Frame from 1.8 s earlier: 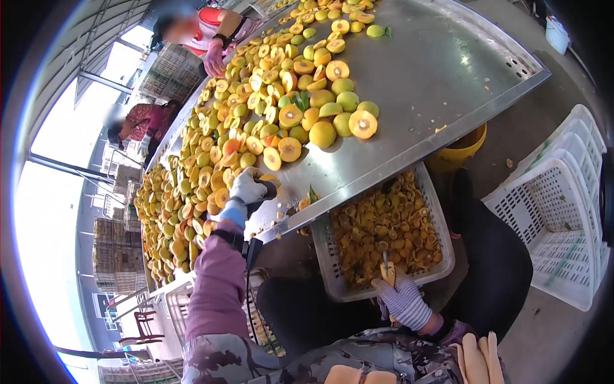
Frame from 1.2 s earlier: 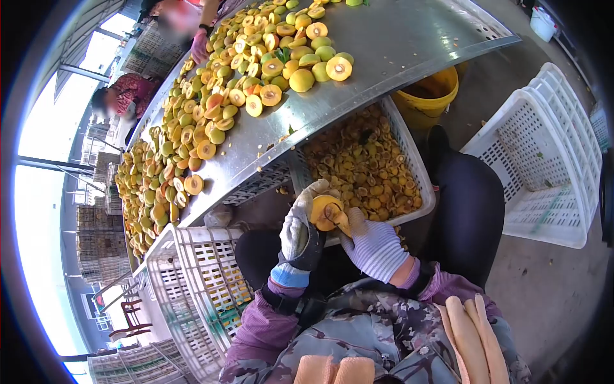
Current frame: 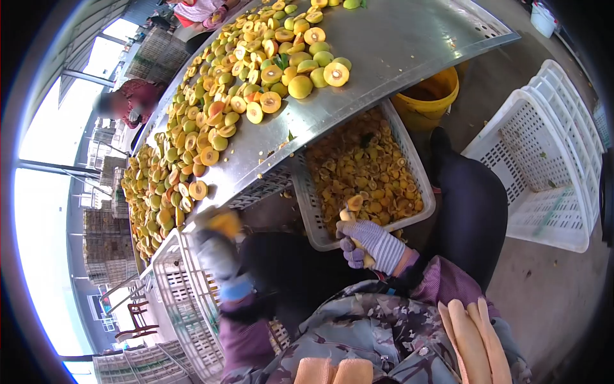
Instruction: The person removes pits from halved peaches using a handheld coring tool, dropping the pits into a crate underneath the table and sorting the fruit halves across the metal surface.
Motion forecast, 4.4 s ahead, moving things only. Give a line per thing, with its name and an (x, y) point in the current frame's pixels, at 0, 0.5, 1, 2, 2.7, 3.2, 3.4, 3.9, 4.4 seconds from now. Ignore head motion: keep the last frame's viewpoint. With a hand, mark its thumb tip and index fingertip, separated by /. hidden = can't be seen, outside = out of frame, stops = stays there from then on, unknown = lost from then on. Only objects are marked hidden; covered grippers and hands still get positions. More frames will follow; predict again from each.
wooden-handled coring tool: (348, 218) (368, 202) (346, 212) (336, 248) (358, 211) (367, 200) (361, 205) (335, 220) (337, 239)
yellow peach half: (254, 112) (254, 112) (260, 144) (330, 230) hidden hidden hidden hidden hidden
yellow peach half: (271, 102) (271, 102) (271, 102) (271, 102) (271, 102) (279, 93) (274, 119) (321, 212) (327, 219)
left hand: (208, 225)/(214, 217) (214, 139)/(204, 126) (254, 137)/(267, 130) (312, 213)/(340, 218) (144, 244)/(133, 235) (278, 101)/(267, 88) (278, 124)/(277, 113) (295, 198)/(327, 189) (305, 199)/(337, 210)
right hand: (337, 229)/(339, 239) (358, 213)/(362, 223) (338, 222)/(349, 211) (322, 263)/(329, 257) (349, 222)/(354, 232) (356, 211)/(361, 218) (352, 217)/(359, 214) (337, 237)/(348, 223) (331, 251)/(335, 237)

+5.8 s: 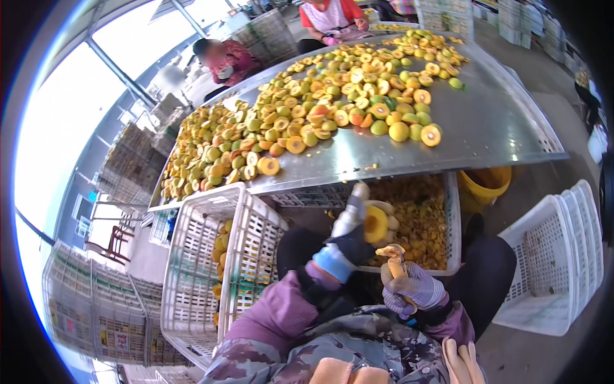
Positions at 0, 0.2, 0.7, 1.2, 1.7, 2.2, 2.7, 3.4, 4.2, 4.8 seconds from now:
wooden-handled coring tool: (395, 267) (404, 251) (443, 243) (496, 189) (484, 132) (491, 137) (490, 133) (490, 137) (483, 124) (450, 201)
yellow peach half: (374, 225) (316, 209) hidden hidden hidden hidden hidden hidden hidden hidden
orange-yellow peach half: hidden hidden hidden hidden hidden hidden hidden hidden (378, 168) (417, 156)
left hand: (357, 184)/(387, 211) (286, 191)/(303, 195) (203, 151)/(196, 148) (314, 105)/(313, 100) (331, 98)/(336, 93) (372, 68)/(368, 56) (373, 87)/(374, 80) (432, 83)/(428, 72) (386, 137)/(403, 127) (413, 168)/(420, 150)
right hand: (393, 280)/(391, 282) (398, 258)/(409, 252) (436, 252)/(447, 243) (486, 195)/(493, 190) (486, 140)/(489, 129) (489, 139)/(491, 130) (488, 135)/(491, 128) (489, 138)/(492, 129) (484, 131)/(489, 126) (441, 209)/(450, 203)

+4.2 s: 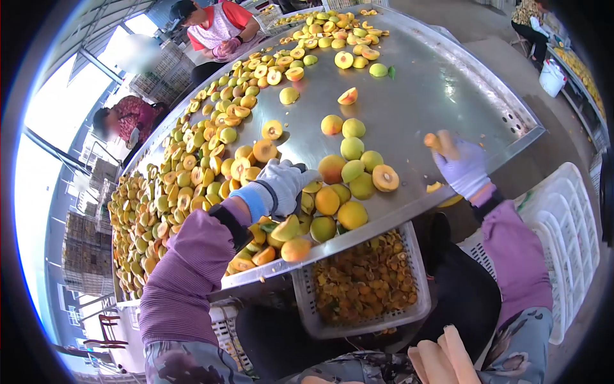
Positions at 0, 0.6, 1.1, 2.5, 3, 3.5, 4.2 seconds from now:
wooden-handled coring tool: (433, 141) (392, 314) (333, 362) (364, 328) (356, 324) (358, 322) (362, 383)
orange-yellow peach half: (296, 250) (333, 263) (304, 350) (275, 334) hidden hidden hidden
greenish peach half: hidden hidden hidden hidden hidden (311, 321) (315, 347)
left hand: (294, 203)/(315, 176) (332, 282)/(337, 254) (270, 346)/(308, 333) (257, 347)/(274, 335) (241, 280)/(223, 259) (297, 330)/(304, 298) (303, 350)/(309, 321)
right hand: (435, 151)/(442, 142) (380, 328)/(394, 313) (330, 373)/(342, 363) (354, 316)/(354, 322) (347, 335)/(352, 335) (347, 336)/(350, 328) (344, 376)/(354, 376)

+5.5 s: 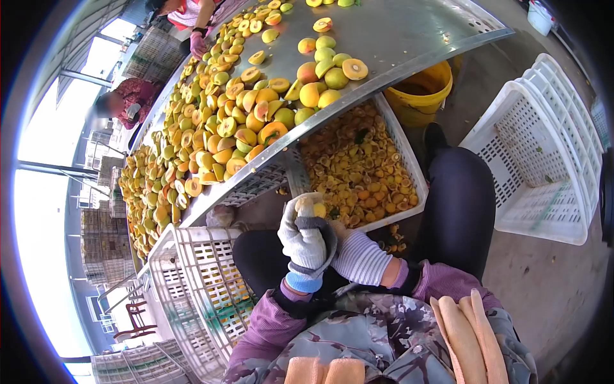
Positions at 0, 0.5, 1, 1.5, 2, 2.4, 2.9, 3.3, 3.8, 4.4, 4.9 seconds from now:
wooden-handled coring tool: hidden (330, 241) (337, 231) (340, 237) (350, 197) (354, 178) (355, 197) (350, 197) (330, 215) (336, 216) (332, 220)
greenish peach half: (318, 209) (330, 219) (339, 209) (340, 215) (308, 186) (225, 209) hidden hidden hidden hidden hidden
orange-yellow peach half: hidden hidden hidden hidden hidden hidden hidden (224, 161) (314, 197) (319, 210) (313, 215)
left hand: (296, 205)/(318, 200) (337, 211)/(338, 216) (328, 194)/(345, 203) (309, 193)/(340, 206) (276, 183)/(299, 165) (211, 210)/(212, 192) (192, 189)/(182, 176) (218, 164)/(221, 160) (299, 201)/(301, 182) (296, 210)/(314, 183) (285, 201)/(317, 187)
right hand: (320, 245)/(322, 231) (320, 260)/(325, 257) (323, 241)/(331, 241) (332, 255)/(339, 264) (359, 205)/(364, 192) (355, 188)/(366, 178) (354, 207)/(363, 197) (347, 208)/(356, 191) (328, 230)/(337, 212) (336, 230)/(346, 215) (333, 237)/(337, 215)

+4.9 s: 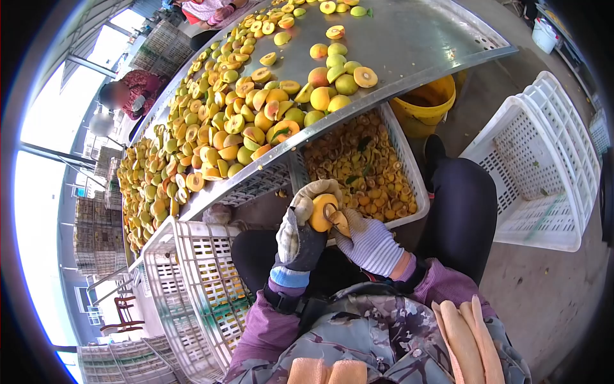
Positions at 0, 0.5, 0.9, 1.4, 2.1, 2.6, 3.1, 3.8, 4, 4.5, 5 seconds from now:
wooden-handled coring tool: (338, 220) (335, 234) (344, 236) (344, 222) (353, 209) (347, 217) (343, 226) (342, 229) (341, 240) (356, 211) (367, 202)
orange-yellow peach half: (323, 211) (327, 218) (343, 197) (338, 205) (320, 198) (333, 203) (334, 207) (338, 211) (344, 220) hidden hidden
left hand: (298, 195)/(328, 184) (300, 203)/(328, 199) (342, 195)/(335, 198) (316, 183)/(342, 191) (300, 188)/(327, 184) (313, 191)/(319, 180) (311, 194)/(336, 190) (314, 183)/(343, 195) (334, 200)/(345, 218) (170, 223)/(176, 222) (247, 160)/(237, 150)
right hand: (337, 237)/(343, 215) (330, 252)/(332, 235) (328, 245)/(323, 235) (346, 233)/(355, 221) (342, 223)/(343, 213) (344, 229)/(354, 216) (335, 242)/(335, 241) (333, 244)/(341, 256) (332, 253)/(343, 264) (344, 217)/(347, 227) (369, 214)/(373, 188)

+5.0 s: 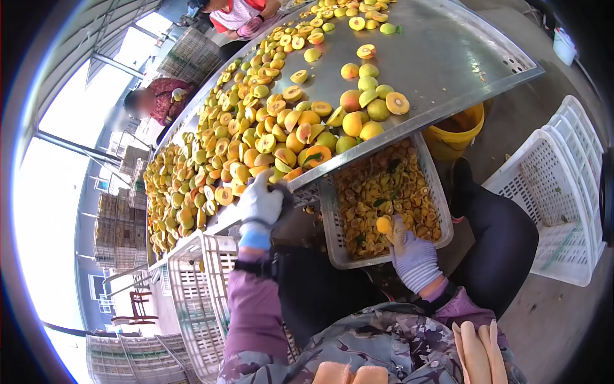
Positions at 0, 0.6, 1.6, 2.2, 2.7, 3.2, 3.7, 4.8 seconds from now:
wooden-handled coring tool: (393, 232) (400, 227) (371, 243) (363, 251) (353, 256) (364, 243) (371, 243) (365, 251)
yellow peach half: hidden (277, 154) (357, 234) (355, 240) (354, 240) (358, 234) (368, 229) (353, 241)
left hand: (279, 185)/(269, 173) (266, 159)/(269, 157) (344, 230)/(357, 213) (336, 228)/(358, 219) (331, 224)/(350, 222) (331, 220)/(360, 217) (349, 227)/(360, 206) (339, 222)/(349, 220)
right hand: (394, 244)/(400, 219) (400, 236)/(405, 225) (374, 256)/(382, 239) (364, 267)/(373, 254) (349, 271)/(355, 252) (364, 258)/(374, 245) (368, 260)/(369, 242) (361, 266)/(370, 252)

